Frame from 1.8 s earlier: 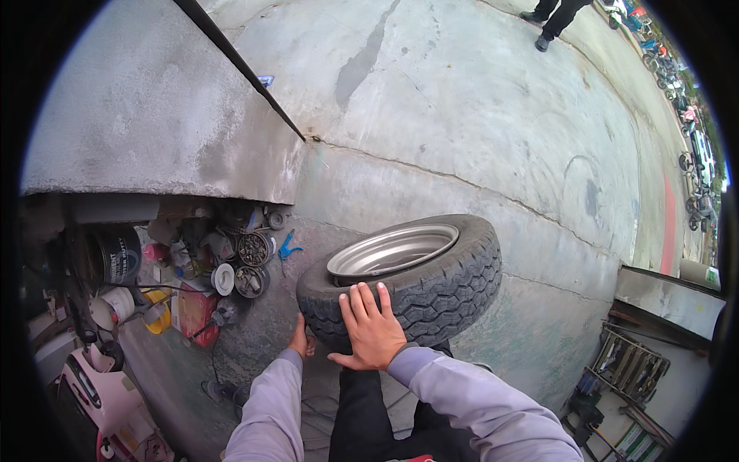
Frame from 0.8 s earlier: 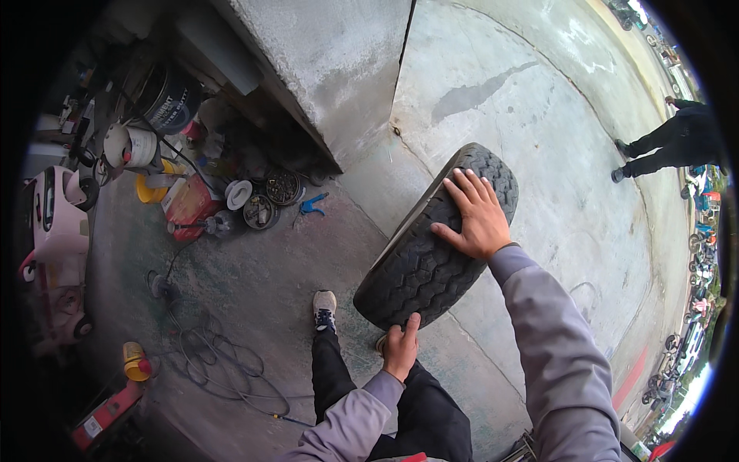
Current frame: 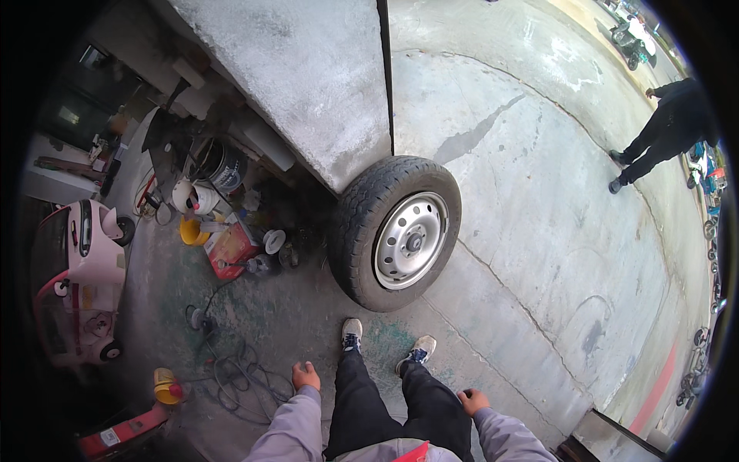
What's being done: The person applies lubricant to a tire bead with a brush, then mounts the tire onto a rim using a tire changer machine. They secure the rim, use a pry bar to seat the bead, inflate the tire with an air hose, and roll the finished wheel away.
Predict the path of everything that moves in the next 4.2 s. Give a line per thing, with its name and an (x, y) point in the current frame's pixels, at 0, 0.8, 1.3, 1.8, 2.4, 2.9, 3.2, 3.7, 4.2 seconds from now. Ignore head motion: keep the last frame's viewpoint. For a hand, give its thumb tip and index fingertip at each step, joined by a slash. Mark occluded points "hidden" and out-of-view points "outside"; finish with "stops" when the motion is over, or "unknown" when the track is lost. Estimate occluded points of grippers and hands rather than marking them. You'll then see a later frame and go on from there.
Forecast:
tire inflator gauge with short black hose: hidden hidden hidden hidden (168, 40) (168, 40) (171, 36) (201, 19) (174, 51)
left hand: (309, 362)/(300, 364) (261, 385)/(254, 382) (253, 449)/(253, 453) (165, 393)/(165, 396) (148, 361)/(149, 365) (116, 291)/(117, 294) (124, 249)/(125, 252) (116, 199)/(117, 202) (135, 290)/(140, 295)
right hand: (459, 392)/(465, 395) (309, 289)/(322, 279) (332, 290)/(350, 285) (180, 270)/(192, 265) (118, 135)/(128, 124) (117, 88)/(132, 76) (134, 39)/(150, 28) outside (153, 61)/(156, 66)

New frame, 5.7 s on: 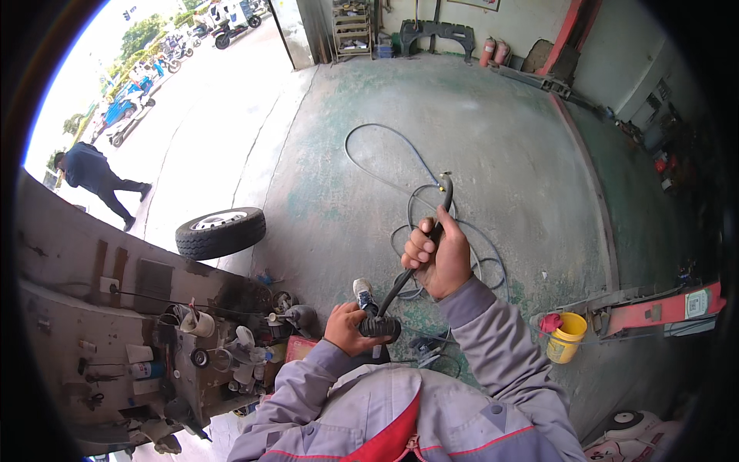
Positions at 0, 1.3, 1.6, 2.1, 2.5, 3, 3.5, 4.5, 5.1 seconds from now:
tire inflator gauge with short black hose: (379, 326) (288, 179) (300, 178) (298, 168) (282, 150) (206, 136) (186, 140) (175, 140) (201, 136)
long blue air hose with yellow coupler: (430, 208) (430, 208) (436, 206) (402, 154) (338, 56) (249, 77) (222, 102) (197, 114) (203, 130)
left hand: (384, 338)/(365, 325) (300, 149)/(299, 162) (310, 155)/(309, 166) (297, 135)/(304, 144) (265, 126)/(270, 130) (191, 114)/(192, 115) (173, 117)/(173, 121) (161, 128)/(162, 132) (184, 126)/(185, 129)
right hand: (442, 205)/(427, 228) (428, 187)/(434, 190) (430, 195)/(435, 200) (404, 137)/(396, 141) (336, 46)/(335, 47) (232, 61)/(229, 70) (209, 90)/(206, 96) (182, 105)/(185, 110) (193, 122)/(187, 133)

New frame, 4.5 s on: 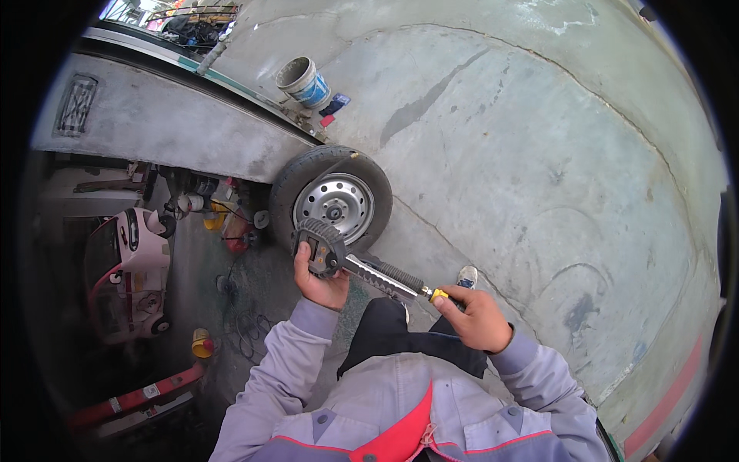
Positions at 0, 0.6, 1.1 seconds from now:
tire inflator gauge with short black hose: (323, 247) (413, 265) (398, 279)
long blue air hose with yellow coupler: (446, 300) (449, 269) (348, 298)
left hand: (299, 243)/(320, 231) (410, 265)/(407, 260) (355, 282)/(381, 272)
right hand: (437, 304)/(436, 296) (439, 280)/(435, 250) (421, 283)/(411, 266)

